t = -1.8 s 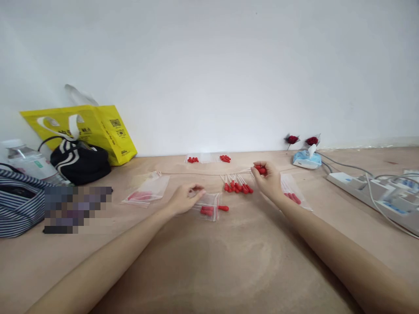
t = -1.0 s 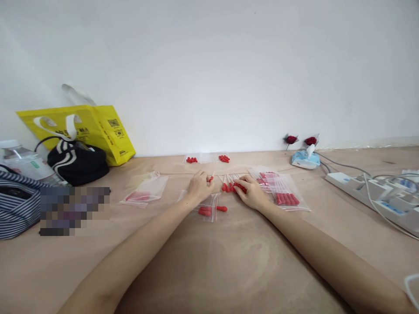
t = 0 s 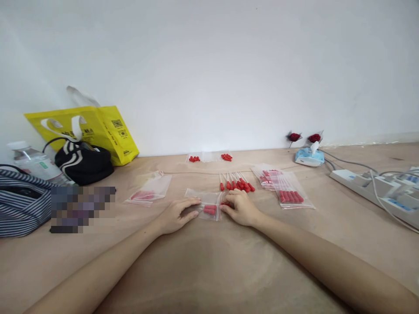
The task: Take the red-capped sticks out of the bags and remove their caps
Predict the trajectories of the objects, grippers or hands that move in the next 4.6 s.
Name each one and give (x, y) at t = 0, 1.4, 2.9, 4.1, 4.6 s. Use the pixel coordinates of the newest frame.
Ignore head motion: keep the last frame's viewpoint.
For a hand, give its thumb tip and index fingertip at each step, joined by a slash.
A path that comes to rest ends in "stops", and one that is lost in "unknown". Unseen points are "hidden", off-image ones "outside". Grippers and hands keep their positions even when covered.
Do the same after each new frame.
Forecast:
bunch of red-capped sticks: (209, 209) (216, 208) (214, 180) (223, 183) (223, 183)
left hand: (196, 212)/(202, 204) (196, 213)/(203, 203) (212, 179)/(211, 181) (202, 216)/(209, 200) (205, 226)/(213, 212)
right hand: (220, 207)/(221, 208) (215, 218)/(216, 208) (216, 182)/(211, 182) (242, 178)/(242, 178) (237, 182)/(237, 184)

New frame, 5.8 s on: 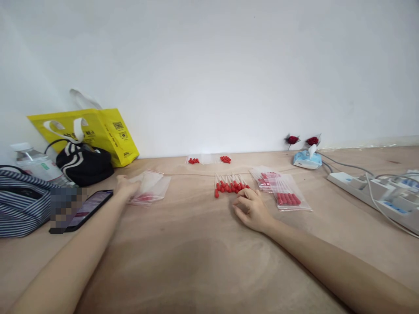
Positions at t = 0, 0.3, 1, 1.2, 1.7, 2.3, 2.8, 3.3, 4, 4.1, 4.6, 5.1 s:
clear zip bag: (149, 191) (149, 191) (150, 190) (145, 188) (196, 201) (196, 204) (201, 206) (204, 214) stops
bunch of red-capped sticks: hidden hidden hidden hidden hidden hidden (205, 207) (212, 211) (211, 209) (211, 210) (215, 210) (223, 201)
bunch of red-capped sticks: hidden hidden hidden hidden hidden hidden (202, 214) (212, 222) (212, 221) (211, 220) (212, 223) (211, 217)
left hand: (141, 179)/(127, 176) (140, 199)/(138, 199) (137, 202)/(141, 200) (143, 196)/(142, 198) (206, 209)/(202, 215) (209, 210)/(205, 216) (197, 201)/(196, 208) (199, 222)/(204, 211) (201, 223)/(208, 206) (201, 223)/(209, 206) (202, 223)/(209, 206) (201, 219)/(207, 204)
right hand: (237, 207)/(235, 207) (237, 207)/(234, 207) (237, 207)/(234, 207) (237, 207)/(234, 207) (232, 212)/(230, 212) (211, 210)/(212, 212) (215, 216)/(216, 219) (220, 213)/(217, 210) (217, 217)/(215, 205) (216, 217)/(214, 205) (214, 221)/(218, 213) (224, 207)/(224, 201)

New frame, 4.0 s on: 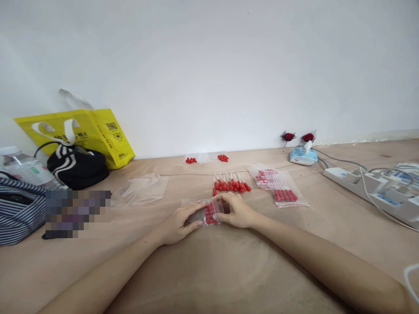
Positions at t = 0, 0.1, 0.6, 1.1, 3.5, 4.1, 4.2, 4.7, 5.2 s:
bunch of red-capped sticks: (209, 208) (210, 209) (213, 209) (221, 200) hidden (207, 185) stops
right hand: (216, 216)/(214, 204) (215, 216)/(212, 204) (212, 220)/(216, 212) (222, 205)/(222, 200) (222, 208)/(220, 209) (217, 213)/(214, 211) (216, 219)/(212, 213) (217, 218)/(215, 216) (216, 224)/(215, 220)

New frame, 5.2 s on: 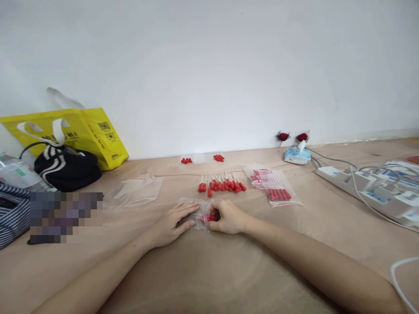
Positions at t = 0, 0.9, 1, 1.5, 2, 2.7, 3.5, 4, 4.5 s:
clear zip bag: (197, 215) (198, 212) (197, 212) (196, 212) (194, 213) (191, 219) (164, 221) (124, 200) (124, 205)
bunch of red-capped sticks: (211, 217) (217, 206) (220, 203) (229, 192) (213, 184) (211, 186) (213, 185) (213, 185) hidden
right hand: (210, 225)/(210, 221) (223, 209)/(217, 204) (224, 202)/(221, 197) (228, 195)/(231, 192) (212, 176)/(213, 177) (209, 180)/(207, 183) (263, 183)/(264, 177) (265, 182)/(276, 177) (273, 180)/(280, 176)

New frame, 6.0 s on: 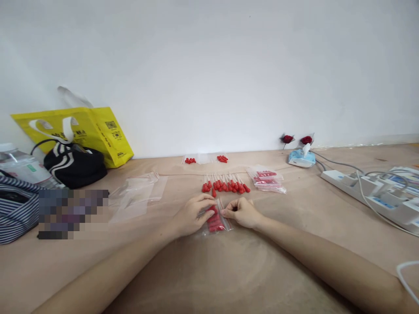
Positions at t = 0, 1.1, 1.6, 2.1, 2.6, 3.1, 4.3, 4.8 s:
clear zip bag: (211, 220) (207, 220) (207, 224) (204, 224) (210, 217) stops
bunch of red-capped sticks: (215, 226) (214, 225) (215, 229) (214, 224) (217, 223) (216, 224) (214, 219) (222, 214)
left hand: (213, 212)/(219, 207) (217, 207)/(219, 212) (221, 212)/(220, 217) unknown
right hand: (220, 212)/(227, 220) (230, 216)/(227, 219) (225, 215)/(228, 220) (227, 213)/(230, 220) (228, 213)/(223, 215) (223, 219)/(218, 217) (221, 225)/(219, 219) (226, 224)/(224, 216)

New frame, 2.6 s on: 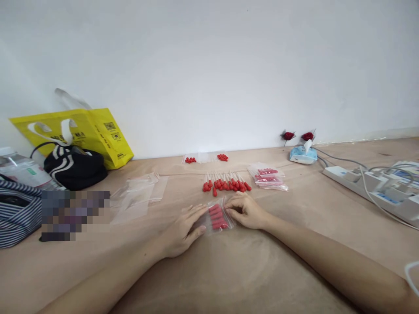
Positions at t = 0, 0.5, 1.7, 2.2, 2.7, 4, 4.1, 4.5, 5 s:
bunch of red-capped sticks: (218, 222) (217, 223) (215, 219) (223, 214) (230, 209) (249, 181) (249, 181) (247, 186) (250, 185)
right hand: (229, 212)/(224, 214) (225, 219)/(220, 216) (222, 225)/(220, 218) (227, 224)/(225, 216) (235, 218)/(235, 206) (246, 180)/(245, 181) (246, 181)/(244, 180) (243, 192)/(241, 194) (215, 225)/(212, 213)

